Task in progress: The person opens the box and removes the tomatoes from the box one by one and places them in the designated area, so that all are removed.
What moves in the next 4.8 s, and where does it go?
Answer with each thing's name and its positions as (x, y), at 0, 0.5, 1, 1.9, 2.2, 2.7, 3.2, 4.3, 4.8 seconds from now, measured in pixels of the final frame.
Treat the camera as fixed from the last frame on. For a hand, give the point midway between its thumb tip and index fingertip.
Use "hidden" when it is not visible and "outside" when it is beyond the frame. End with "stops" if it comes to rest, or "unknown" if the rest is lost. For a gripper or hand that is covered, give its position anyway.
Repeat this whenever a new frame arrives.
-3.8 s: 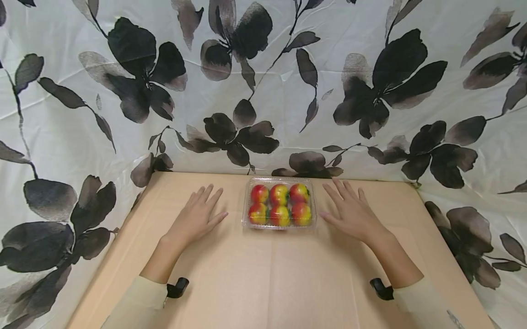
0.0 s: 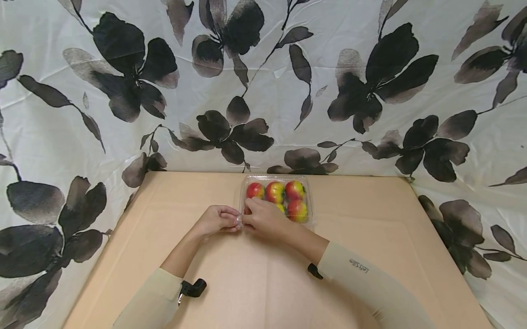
left hand: (237, 221) (236, 220) (237, 221) (236, 221) (236, 221) (237, 221) (236, 219) (236, 206) (261, 213)
right hand: (241, 224) (241, 222) (242, 221) (242, 221) (242, 221) (241, 222) (245, 224) (284, 218) (302, 213)

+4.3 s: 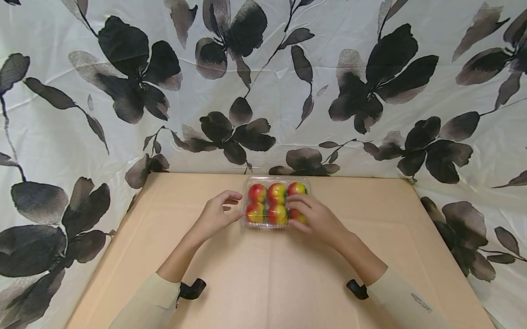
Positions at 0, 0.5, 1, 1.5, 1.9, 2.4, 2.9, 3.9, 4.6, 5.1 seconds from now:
left hand: (240, 206) (264, 212) (285, 217) (299, 219) (309, 225) (312, 227) (314, 227) (311, 225) stops
right hand: (287, 217) (305, 212) (318, 210) (322, 216) (318, 224) (315, 229) (315, 230) (315, 230) (316, 233) (314, 236)

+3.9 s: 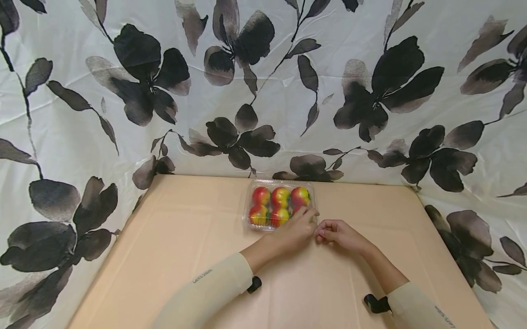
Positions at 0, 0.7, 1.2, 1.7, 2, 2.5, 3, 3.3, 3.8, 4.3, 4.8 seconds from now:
left hand: (313, 230) (312, 230) (312, 231) (310, 234) (310, 235) (312, 231) (312, 222) (312, 205) (298, 189) (272, 197) (251, 198)
right hand: (318, 235) (318, 238) (316, 241) (315, 243) (314, 243) (319, 236) (327, 223) (329, 215) (330, 210) (325, 216) (318, 214)

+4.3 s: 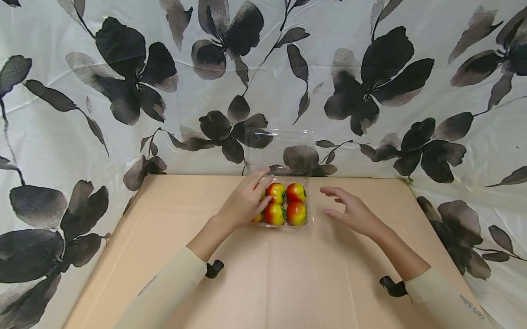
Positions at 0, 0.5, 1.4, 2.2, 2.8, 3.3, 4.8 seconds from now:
left hand: (270, 187) (248, 190) (234, 200) (237, 209) stops
right hand: (321, 201) (315, 200) (297, 202) (290, 218) (290, 221) (289, 220) (298, 210)

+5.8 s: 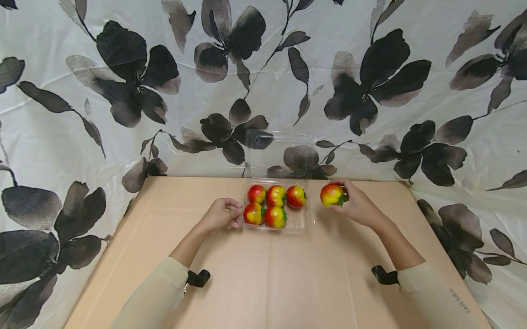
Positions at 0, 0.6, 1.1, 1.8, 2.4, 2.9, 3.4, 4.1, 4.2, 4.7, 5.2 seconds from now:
red and yellow tomato: (333, 195) (339, 189) (337, 186) (332, 189) (329, 186) stops
right hand: (330, 196) (338, 190) (335, 185) (330, 186) stops

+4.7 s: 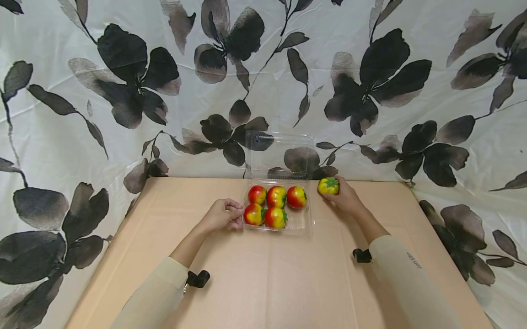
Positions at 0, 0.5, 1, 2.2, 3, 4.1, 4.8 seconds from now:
right hand: (330, 186) (330, 186) (329, 187) (330, 185) (304, 193) (292, 198) (295, 193)

